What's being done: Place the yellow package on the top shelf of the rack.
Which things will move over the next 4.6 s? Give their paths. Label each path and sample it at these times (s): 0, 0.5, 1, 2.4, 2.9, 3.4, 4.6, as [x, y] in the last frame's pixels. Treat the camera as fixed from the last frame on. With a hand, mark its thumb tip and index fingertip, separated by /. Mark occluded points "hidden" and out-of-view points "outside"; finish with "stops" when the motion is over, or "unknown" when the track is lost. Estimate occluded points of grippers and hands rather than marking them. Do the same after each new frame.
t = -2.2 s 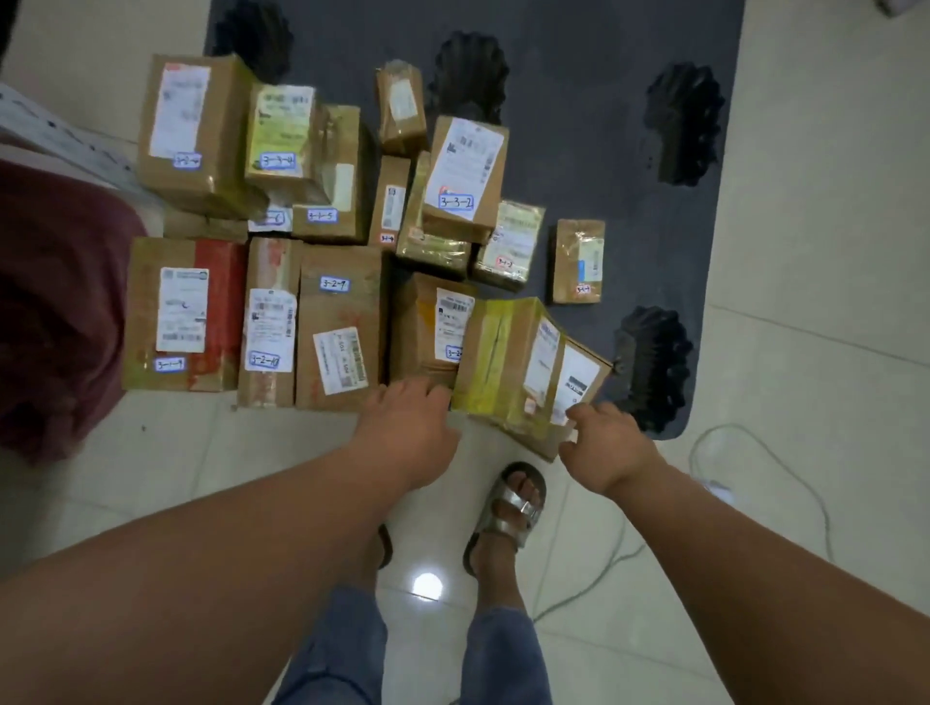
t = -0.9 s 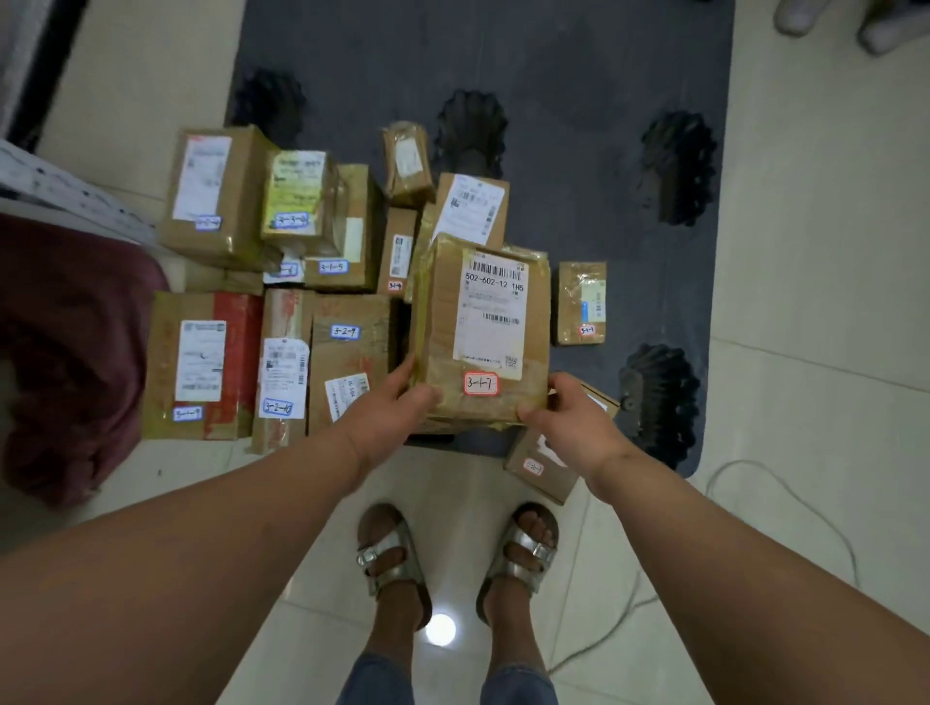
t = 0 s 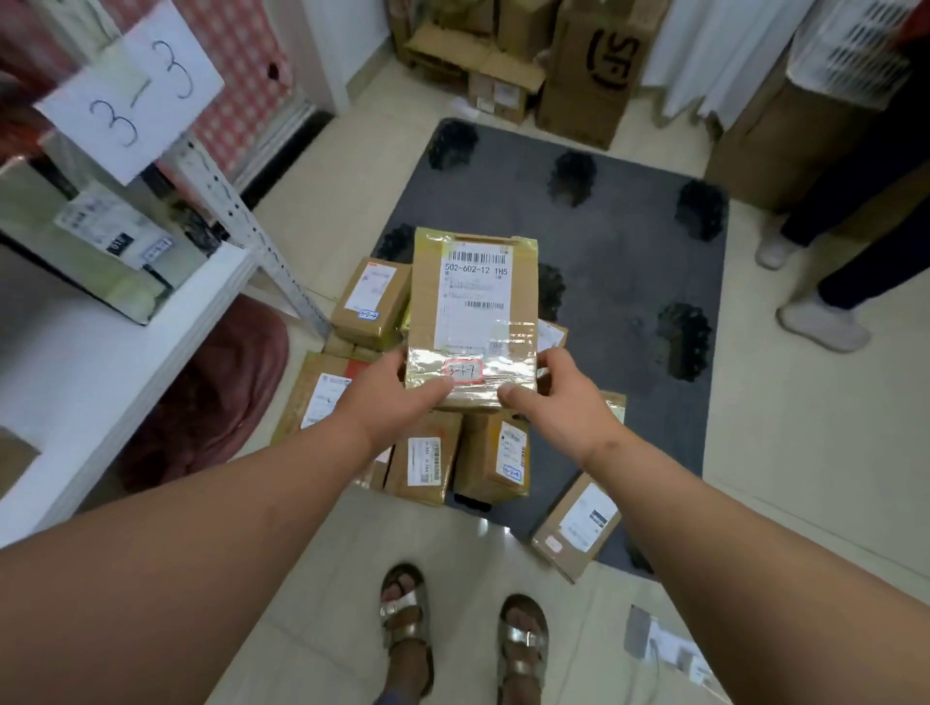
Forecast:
yellow-taped package labeled 3-1-7: [474, 318] [398, 269] [77, 225] hidden hidden hidden hidden
left hand: [452, 382]/[438, 358] [390, 362]/[363, 325] [106, 410]/[44, 318] unknown
right hand: [502, 384]/[522, 365] [427, 345]/[476, 318] [233, 348]/[257, 215] unknown

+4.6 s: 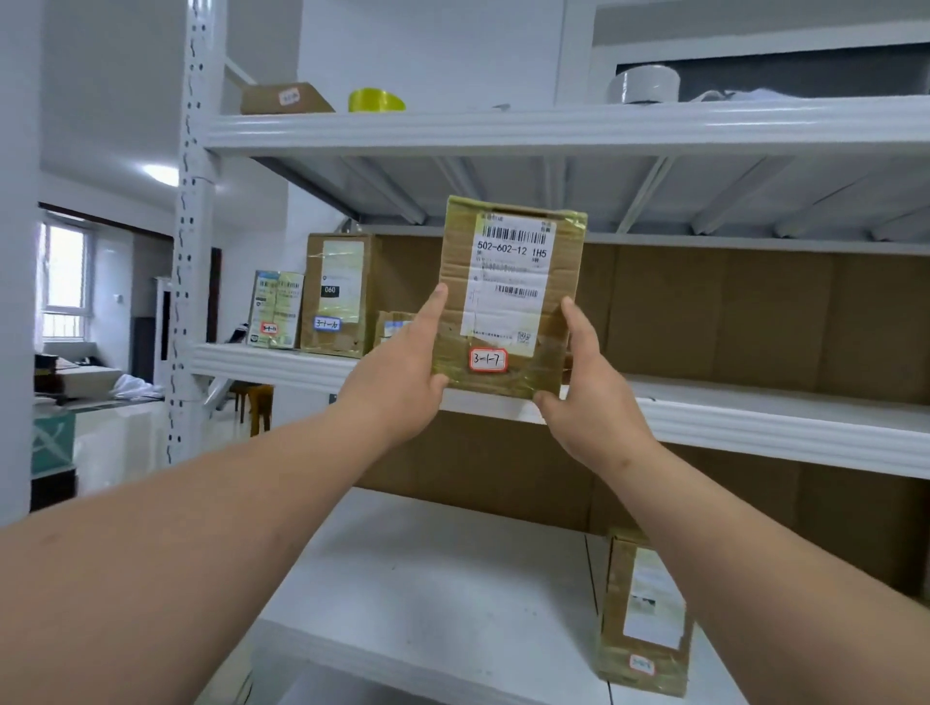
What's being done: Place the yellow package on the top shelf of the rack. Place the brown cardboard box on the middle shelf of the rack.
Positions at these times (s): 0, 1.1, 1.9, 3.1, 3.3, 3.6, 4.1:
yellow-taped package labeled 3-1-7: [509, 298] [476, 311] [472, 312] hidden hidden hidden hidden
left hand: [447, 373]/[441, 275] [459, 351]/[460, 325] [455, 357]/[457, 331] outside outside outside outside
right hand: [537, 392]/[570, 294] [507, 359]/[516, 313] [504, 361]/[517, 335] outside outside unknown

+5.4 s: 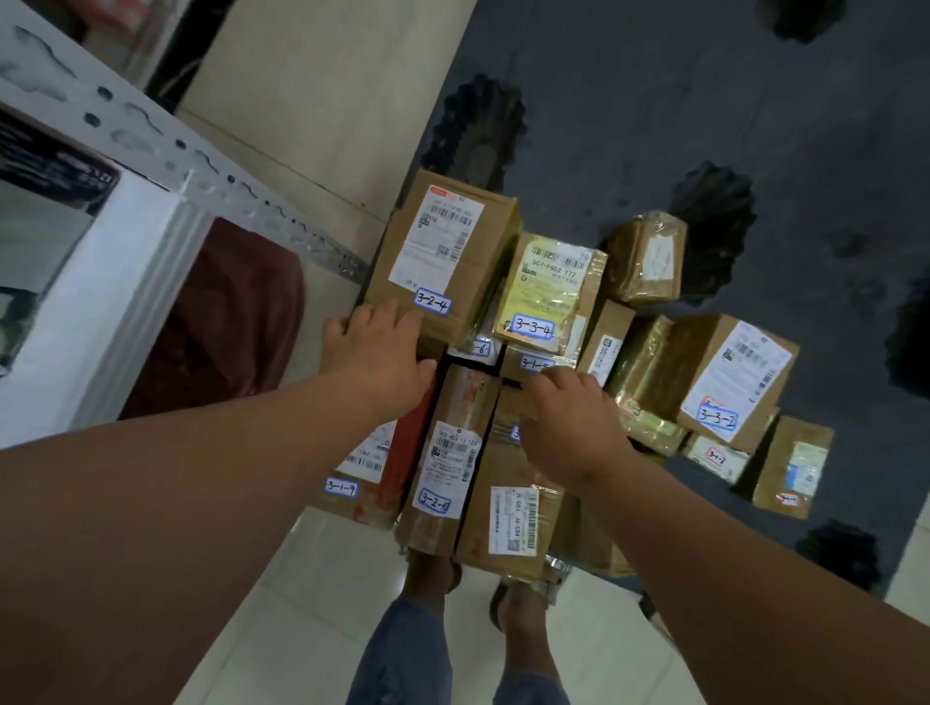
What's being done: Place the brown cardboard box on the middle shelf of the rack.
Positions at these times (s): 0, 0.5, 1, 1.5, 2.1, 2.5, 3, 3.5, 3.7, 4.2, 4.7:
brown cardboard box labeled 3-2-4: [442, 259] [444, 257] [409, 313] [401, 443] outside hidden hidden hidden hidden hidden hidden
left hand: [433, 350]/[416, 305] [414, 304]/[372, 261] [343, 332]/[346, 331] [332, 455]/[335, 458] outside unknown
right hand: [530, 418]/[527, 385] [445, 368]/[468, 314] [408, 391]/[431, 361] [443, 487]/[464, 434] outside unknown

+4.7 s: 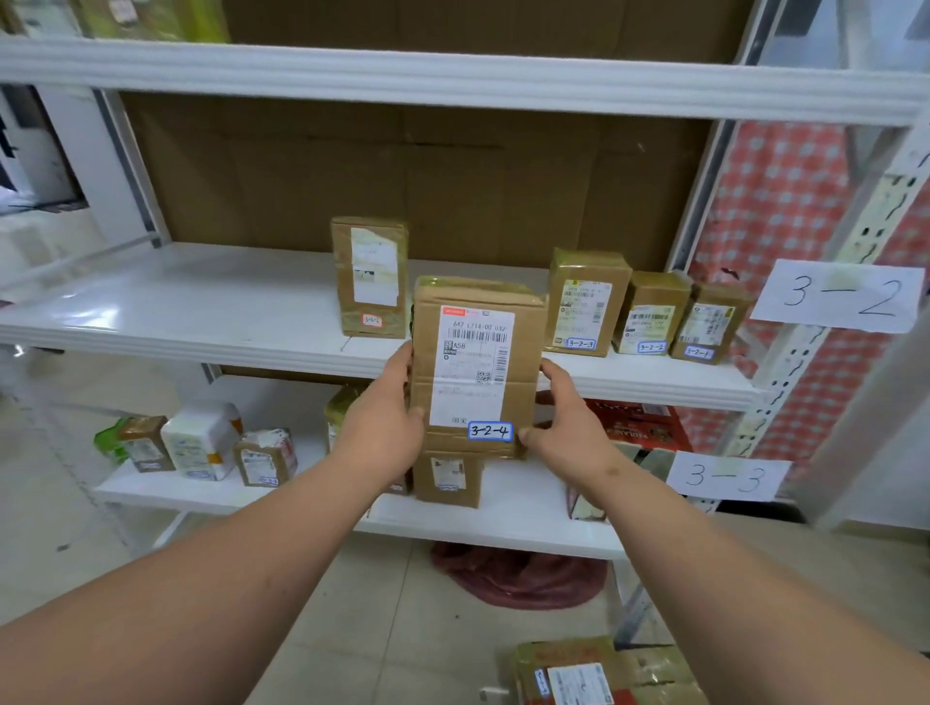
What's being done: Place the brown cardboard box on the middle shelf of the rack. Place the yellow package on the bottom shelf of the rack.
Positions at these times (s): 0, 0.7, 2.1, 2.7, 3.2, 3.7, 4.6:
brown cardboard box labeled 3-2-4: [477, 368] [495, 302] stops
left hand: [421, 398]/[418, 332] [444, 343]/[437, 267] [460, 291]/[475, 234] [461, 295]/[477, 231] [482, 332]/[494, 271] [558, 473]/[578, 411] outside
right hand: [517, 428]/[528, 356] [498, 352]/[530, 286] [540, 286]/[522, 245] [540, 294]/[525, 245] [528, 338]/[541, 291] [627, 519]/[661, 490] outside

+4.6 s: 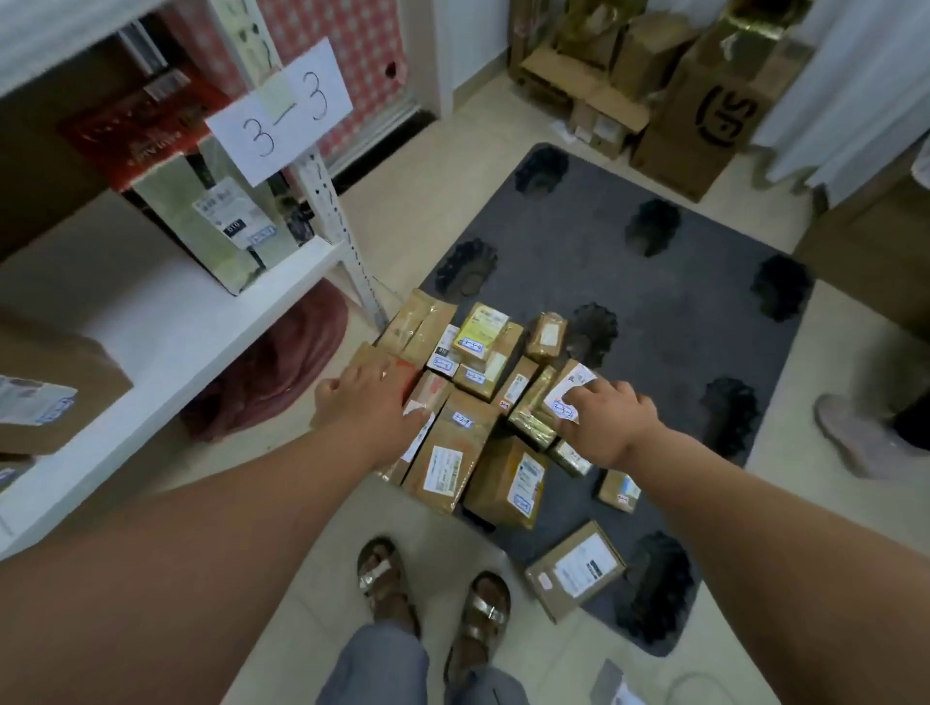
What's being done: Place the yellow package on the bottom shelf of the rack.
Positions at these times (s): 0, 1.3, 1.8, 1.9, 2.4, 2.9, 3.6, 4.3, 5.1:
small yellow package labeled 3-3-4: [481, 333] [481, 333] [477, 334] [471, 339] [463, 350] [436, 325] [285, 353] [29, 528] [19, 605]
left hand: [430, 399]/[409, 360] [449, 353]/[446, 346] [453, 349]/[459, 344] [451, 347]/[456, 346] [442, 359]/[446, 350] [413, 329]/[411, 318] [251, 364]/[246, 354] outside outside
right hand: [555, 415]/[565, 397] [490, 381]/[495, 377] [478, 364]/[485, 353] [476, 362]/[483, 357] [474, 370]/[481, 370] [461, 343]/[459, 300] [325, 357]/[307, 316] [87, 532]/[66, 482] [30, 564]/outside

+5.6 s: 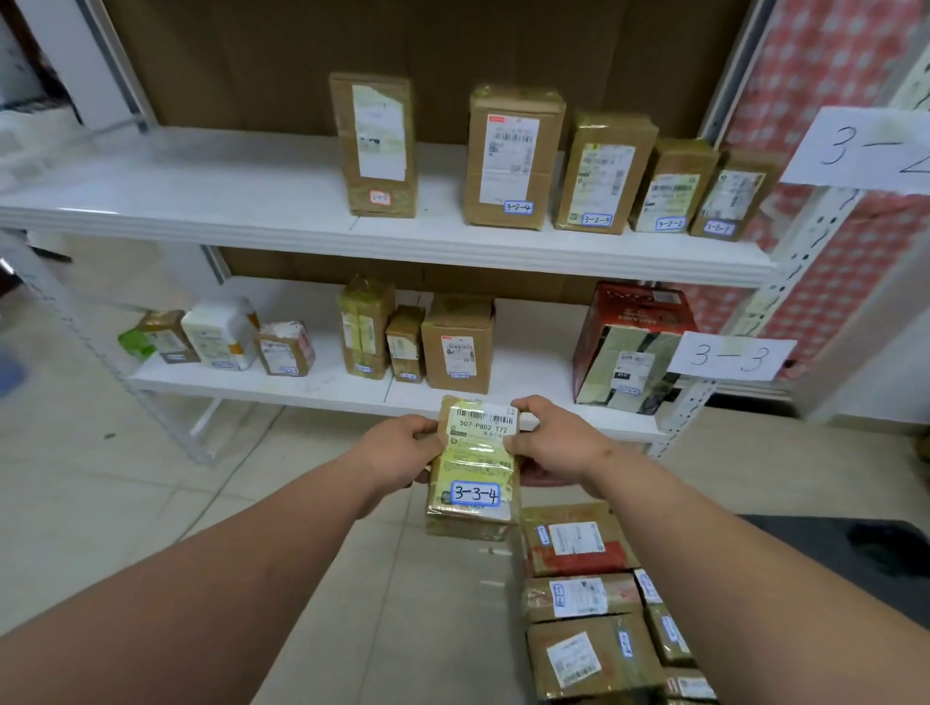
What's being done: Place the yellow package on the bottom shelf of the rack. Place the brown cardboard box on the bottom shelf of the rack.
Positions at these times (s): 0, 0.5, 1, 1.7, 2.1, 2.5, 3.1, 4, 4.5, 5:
small yellow package labeled 3-3-4: [475, 465] [463, 462] [484, 454] [499, 415] [515, 391] [522, 387] [512, 367] stops
left hand: [444, 432]/[453, 431] [430, 446]/[432, 371] [457, 421]/[472, 387] [474, 388]/[491, 369] [489, 391]/[505, 366] [503, 396]/[512, 366] [493, 391]/[504, 360] [494, 399]/[503, 370] [506, 449]/[514, 419] [543, 555]/[557, 522]
right hand: [511, 447]/[509, 409] [491, 446]/[491, 411] [510, 434]/[499, 402] [517, 396]/[513, 377] [534, 387]/[530, 371] [535, 389]/[533, 369] [522, 386]/[524, 362] [529, 404]/[535, 377] [544, 470]/[558, 450] [604, 616]/[625, 607]

